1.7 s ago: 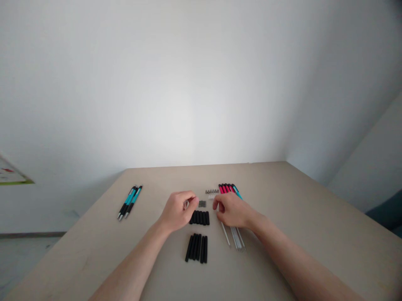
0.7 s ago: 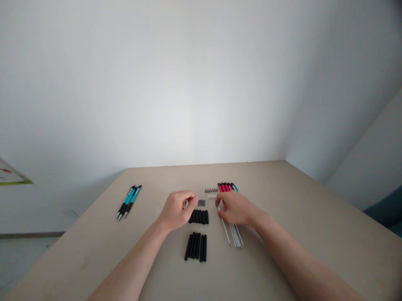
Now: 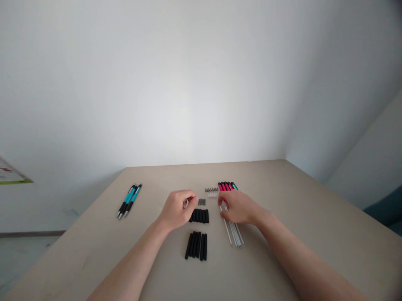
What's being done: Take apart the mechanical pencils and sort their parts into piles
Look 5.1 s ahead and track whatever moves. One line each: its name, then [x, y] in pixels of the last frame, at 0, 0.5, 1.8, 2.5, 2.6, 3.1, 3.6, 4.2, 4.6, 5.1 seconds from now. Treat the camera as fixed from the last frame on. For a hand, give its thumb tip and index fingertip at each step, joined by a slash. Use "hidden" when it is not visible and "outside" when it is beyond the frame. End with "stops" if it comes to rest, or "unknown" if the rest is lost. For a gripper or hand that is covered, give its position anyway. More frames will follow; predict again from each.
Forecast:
white pen barrel with black clip: [187, 202] [186, 202] [186, 202] [186, 202] [186, 202] [188, 204] [198, 207] [199, 195] [200, 188] [199, 186]
left hand: [197, 199]/[193, 208] [197, 199]/[193, 208] [197, 199]/[194, 208] [197, 199]/[193, 208] [197, 199]/[194, 208] [197, 202]/[198, 206] [197, 216]/[209, 188] [199, 208]/[209, 186] [195, 191]/[196, 186] [190, 189]/[194, 184]
right hand: [225, 213]/[220, 205] [225, 215]/[221, 207] [230, 228]/[224, 218] [233, 231]/[225, 222] [233, 231]/[226, 223] [219, 215]/[216, 209] [205, 207]/[199, 204] [201, 205]/[200, 205] [212, 187]/[210, 189] [211, 187]/[209, 190]

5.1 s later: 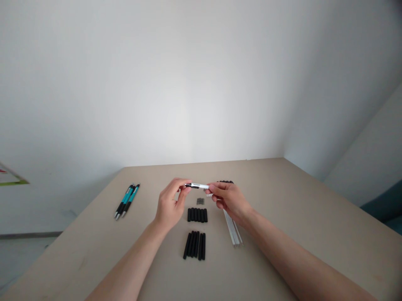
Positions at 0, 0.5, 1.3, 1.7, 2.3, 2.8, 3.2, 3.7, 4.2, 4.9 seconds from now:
small white plastic piece: hidden [213, 182] [215, 183] [215, 182] [217, 184] [217, 185] [216, 186] [216, 189] [216, 190] [216, 192]
right hand: [209, 187]/[207, 189] [214, 182]/[214, 185] [216, 185]/[216, 185] [219, 184]/[214, 181] [221, 183]/[216, 183] [222, 185]/[217, 186] [222, 189]/[216, 187] [221, 191]/[215, 189] stops

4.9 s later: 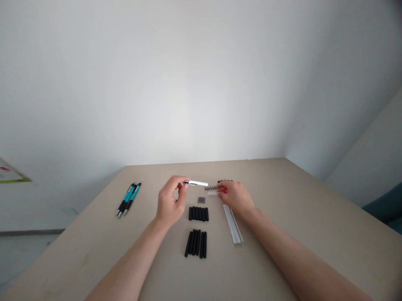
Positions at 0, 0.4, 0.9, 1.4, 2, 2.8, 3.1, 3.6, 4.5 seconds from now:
white pen barrel with black clip: [196, 183] [196, 183] [197, 184] [210, 180] [239, 183] [241, 190] [241, 189] [238, 189] hidden
teal mechanical pencil: [133, 198] [133, 198] [133, 198] [133, 198] [133, 198] [133, 198] [133, 198] [129, 201] [144, 198]
left hand: [187, 187]/[190, 183] [186, 187]/[190, 183] [187, 187]/[190, 183] [194, 191]/[198, 183] [186, 187]/[190, 181] [173, 189]/[177, 185] [171, 190]/[174, 186] [163, 189]/[156, 184] [152, 190]/[155, 188]
right hand: [222, 192]/[216, 189] [222, 193]/[216, 189] [222, 189]/[216, 186] [218, 184]/[216, 186] [244, 186]/[244, 187] [245, 188]/[244, 189] [242, 185]/[239, 180] [243, 185]/[236, 178] [228, 180]/[222, 178]

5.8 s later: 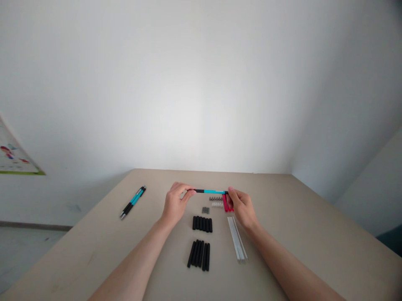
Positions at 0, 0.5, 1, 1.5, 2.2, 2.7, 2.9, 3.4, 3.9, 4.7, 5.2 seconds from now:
teal mechanical pencil: [211, 191] [209, 193] [208, 197] [207, 196] [210, 196] [214, 191] [215, 190] [219, 187] stops
silver cone tip: [192, 191] [189, 192] [190, 193] [191, 193] [192, 191] [190, 191] [192, 190] [195, 197] [208, 198] stops
black rubber grip: [199, 191] [196, 192] [197, 194] [197, 194] [200, 193] [204, 188] [205, 186] [210, 182] [211, 183] [208, 182] [211, 183]
left hand: [195, 191]/[195, 191] [189, 188]/[188, 199] [191, 188]/[189, 202] [191, 188]/[189, 199] [191, 188]/[190, 197] [191, 190]/[191, 190] [193, 191]/[193, 191] [193, 199]/[197, 198] [202, 198]/[208, 197] [205, 199]/[210, 192] [190, 190]/[192, 182]
right hand: [229, 188]/[230, 205] [226, 190]/[228, 208] [222, 193]/[222, 202] [220, 195]/[220, 204] [221, 194]/[219, 203] [224, 192]/[223, 203] [225, 192]/[223, 201] [229, 189]/[227, 199] [231, 188]/[229, 199] stops

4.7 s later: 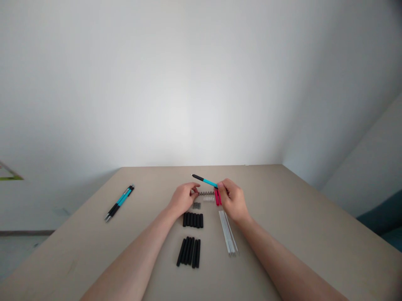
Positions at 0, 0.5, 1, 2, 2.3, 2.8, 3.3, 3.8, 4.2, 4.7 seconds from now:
teal mechanical pencil: [209, 182] [211, 182] [202, 191] stops
black rubber grip: [198, 177] [202, 178] [193, 188] [193, 189] [193, 191] [192, 192] [192, 192] [192, 191] [189, 190] [188, 189]
left hand: [197, 194]/[202, 187] [181, 186]/[183, 178] [192, 190]/[191, 190] [191, 192]/[190, 194] [190, 190]/[189, 192] [193, 192]/[191, 193] [192, 192]/[191, 193] [192, 192]/[191, 192] [190, 190]/[190, 190] [189, 189]/[188, 189]
right hand: [220, 183]/[219, 195] [221, 183]/[221, 195] [214, 189]/[215, 201] stops

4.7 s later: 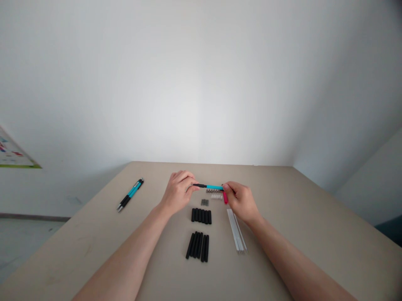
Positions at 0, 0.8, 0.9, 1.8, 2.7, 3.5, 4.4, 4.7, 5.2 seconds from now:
teal mechanical pencil: [212, 187] [220, 183] [220, 183] [219, 184] [217, 184] [217, 185] [211, 192] [211, 192] [209, 194]
black rubber grip: [197, 185] [193, 180] [193, 179] [184, 213] [188, 214] stops
left hand: [198, 185]/[197, 186] [192, 181]/[194, 180] [191, 181]/[196, 178] [187, 213]/[187, 212] [188, 226]/[189, 211] [191, 226]/[190, 211] [198, 190]/[195, 193] [196, 189]/[191, 200] [199, 194]/[194, 200]
right hand: [224, 185]/[230, 199] [233, 183]/[237, 196] [233, 183]/[237, 196] [232, 183]/[238, 196] [230, 183]/[237, 197] [230, 183]/[236, 197] [223, 188]/[226, 201] stops

